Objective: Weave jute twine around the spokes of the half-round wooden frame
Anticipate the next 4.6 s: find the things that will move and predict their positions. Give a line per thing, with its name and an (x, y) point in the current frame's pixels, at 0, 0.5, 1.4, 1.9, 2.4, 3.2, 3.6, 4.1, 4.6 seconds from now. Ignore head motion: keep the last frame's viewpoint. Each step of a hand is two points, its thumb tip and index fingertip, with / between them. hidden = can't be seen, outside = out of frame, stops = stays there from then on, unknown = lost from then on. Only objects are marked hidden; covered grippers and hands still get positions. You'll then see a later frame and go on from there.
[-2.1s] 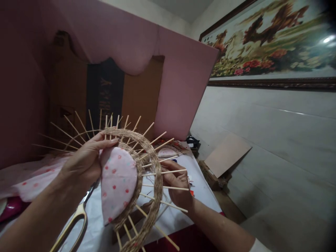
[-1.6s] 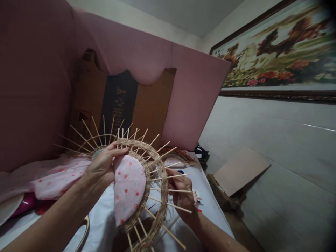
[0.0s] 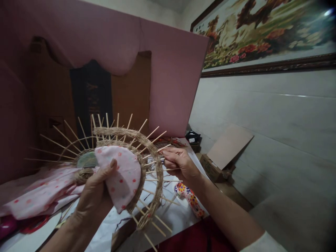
half-round spoked frame with pink dotted fabric: (129, 172) (111, 185) (103, 192) (107, 198) (104, 192) (92, 184) (100, 190) (86, 185) (67, 182)
jute twine strand: (160, 153) (154, 163) (147, 182) (149, 186) (146, 191) (139, 193) (140, 200) (133, 205) (127, 213)
left hand: (122, 162)/(117, 156) (115, 180)/(110, 172) (99, 185)/(98, 177) (99, 189)/(98, 180) (96, 185)/(95, 176) (93, 183)/(89, 174) (90, 184)/(88, 175) (80, 181)/(76, 173) (76, 180)/(69, 173)
right hand: (163, 153)/(161, 156) (161, 161)/(155, 170) (157, 185)/(148, 183) (151, 187)/(149, 192) (151, 188)/(147, 191) (147, 203)/(138, 197) (145, 202)/(140, 203) (138, 206)/(134, 211) (135, 222)/(129, 221)

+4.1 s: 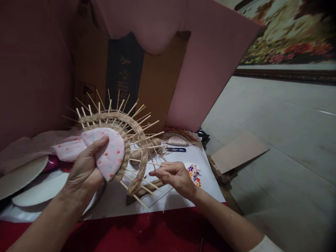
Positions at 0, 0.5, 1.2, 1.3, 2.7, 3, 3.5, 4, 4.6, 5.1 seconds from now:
half-round spoked frame with pink dotted fabric: (113, 146) (103, 138) (105, 138) (103, 139) (108, 145) (104, 136) (91, 132) (90, 132) (90, 133) (97, 136)
jute twine strand: (151, 172) (147, 175) (152, 171) (147, 176) (142, 172) (141, 162) (147, 163) (141, 168) (137, 170) (143, 165)
left hand: (109, 141)/(107, 134) (110, 138)/(104, 131) (112, 138)/(105, 131) (110, 138)/(104, 133) (108, 143)/(107, 136) (124, 148)/(127, 140) (120, 144)/(121, 137) (124, 146)/(127, 139) (123, 145)/(125, 139) (120, 143)/(122, 136)
right hand: (156, 173)/(150, 177) (154, 183)/(147, 182) (156, 173)/(153, 178) (152, 181)/(147, 183) (142, 173)/(135, 179) (142, 166)/(135, 171) (151, 167)/(143, 165) (147, 177)/(139, 175) (141, 183)/(133, 174) (145, 167)/(141, 168)

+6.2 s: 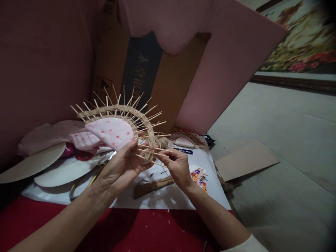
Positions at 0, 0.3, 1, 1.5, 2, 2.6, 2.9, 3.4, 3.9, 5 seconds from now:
half-round spoked frame with pink dotted fabric: (117, 128) (113, 129) (114, 127) (119, 127) (119, 127) (119, 125) (128, 124) (131, 126) (138, 131) (143, 132)
jute twine strand: (156, 154) (161, 153) (166, 154) (161, 147) (165, 143) (167, 152) (166, 146) (171, 146) (169, 145) (173, 149)
left hand: (139, 142)/(143, 138) (137, 142)/(139, 138) (139, 143)/(140, 139) (144, 146)/(145, 141) (145, 146)/(148, 141) (147, 148)/(152, 146) (151, 153)/(157, 152) (150, 152)/(156, 147) (153, 157)/(162, 149) (156, 169)/(164, 148)
right hand: (157, 154)/(157, 157) (163, 155)/(162, 157) (167, 156)/(167, 159) (160, 149)/(161, 152) (166, 145)/(168, 149) (169, 153)/(170, 157) (168, 146)/(167, 149) (171, 145)/(173, 147) (167, 147)/(167, 150) (168, 149)/(167, 153)

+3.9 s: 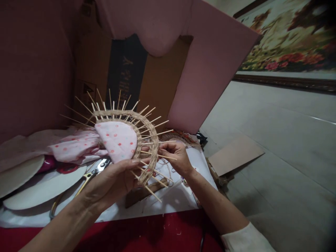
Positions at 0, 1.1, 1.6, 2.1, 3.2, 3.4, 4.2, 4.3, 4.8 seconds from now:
half-round spoked frame with pink dotted fabric: (125, 137) (130, 138) (127, 134) (122, 133) (140, 145) (141, 143) (145, 148) (146, 149) (143, 151)
jute twine strand: (159, 148) (163, 153) (171, 142) (162, 153) (172, 143) (180, 138) (187, 135) (188, 135) (174, 144)
left hand: (143, 163)/(151, 154) (145, 175)/(153, 153) (145, 173)/(153, 155) (146, 171)/(151, 152) (146, 185)/(159, 174) (150, 183)/(156, 182) (147, 189)/(161, 177) (146, 191)/(161, 181) (146, 187)/(158, 175)
right hand: (156, 151)/(157, 154) (158, 153)/(158, 157) (173, 143)/(176, 146) (165, 152)/(164, 155) (170, 143)/(171, 149) (179, 136)/(183, 142) (188, 133)/(192, 132) (188, 134)/(192, 133) (172, 147)/(171, 145)

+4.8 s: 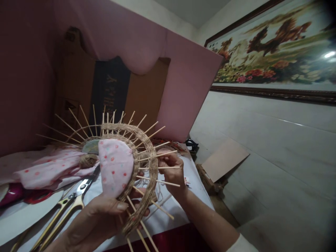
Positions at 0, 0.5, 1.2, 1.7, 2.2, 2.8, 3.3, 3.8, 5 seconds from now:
half-round spoked frame with pink dotted fabric: (126, 167) (123, 165) (114, 177) (106, 187) (107, 198) (113, 195) (116, 202) (114, 208) hidden
jute twine strand: (158, 157) (154, 161) (151, 161) (146, 170) (147, 171) (160, 157) (157, 158) (149, 165) (156, 156)
left hand: (128, 207)/(141, 191) (132, 198)/(141, 186) (88, 172)/(104, 158) (79, 165)/(97, 161) (96, 174)/(100, 169) (110, 180)/(118, 175) (114, 185)/(126, 181) (108, 186)/(109, 181) unknown
right hand: (156, 159)/(156, 157) (163, 163)/(152, 158) (158, 160)/(145, 164) (164, 168)/(145, 177) (148, 172)/(146, 174) (160, 154)/(164, 159) (156, 162)/(159, 156) (145, 170)/(147, 169) (157, 156)/(156, 157)

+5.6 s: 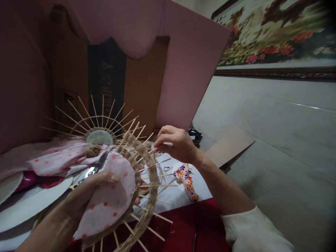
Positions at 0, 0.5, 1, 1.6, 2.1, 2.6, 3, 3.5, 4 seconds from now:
half-round spoked frame with pink dotted fabric: (119, 196) (117, 202) (117, 202) (125, 207) (125, 216) (122, 217) (122, 218) (121, 216) (124, 217)
jute twine strand: (154, 148) (157, 145) (149, 150) (146, 157) (141, 159) (152, 143) (143, 145) (148, 141) (137, 157)
left hand: (122, 179)/(136, 178) (116, 189)/(105, 187) (112, 191)/(103, 193) (122, 173)/(120, 176) (125, 181)/(118, 184) (126, 184)/(139, 166) (128, 185)/(140, 174) (127, 183)/(139, 167) (127, 184)/(138, 167)
right hand: (153, 149)/(155, 150) (161, 149)/(161, 150) (150, 155)/(150, 156) (144, 161)/(146, 162) (139, 161)/(144, 164) (157, 141)/(155, 143) (141, 147)/(146, 147) (148, 140)/(151, 140) (135, 160)/(138, 160)

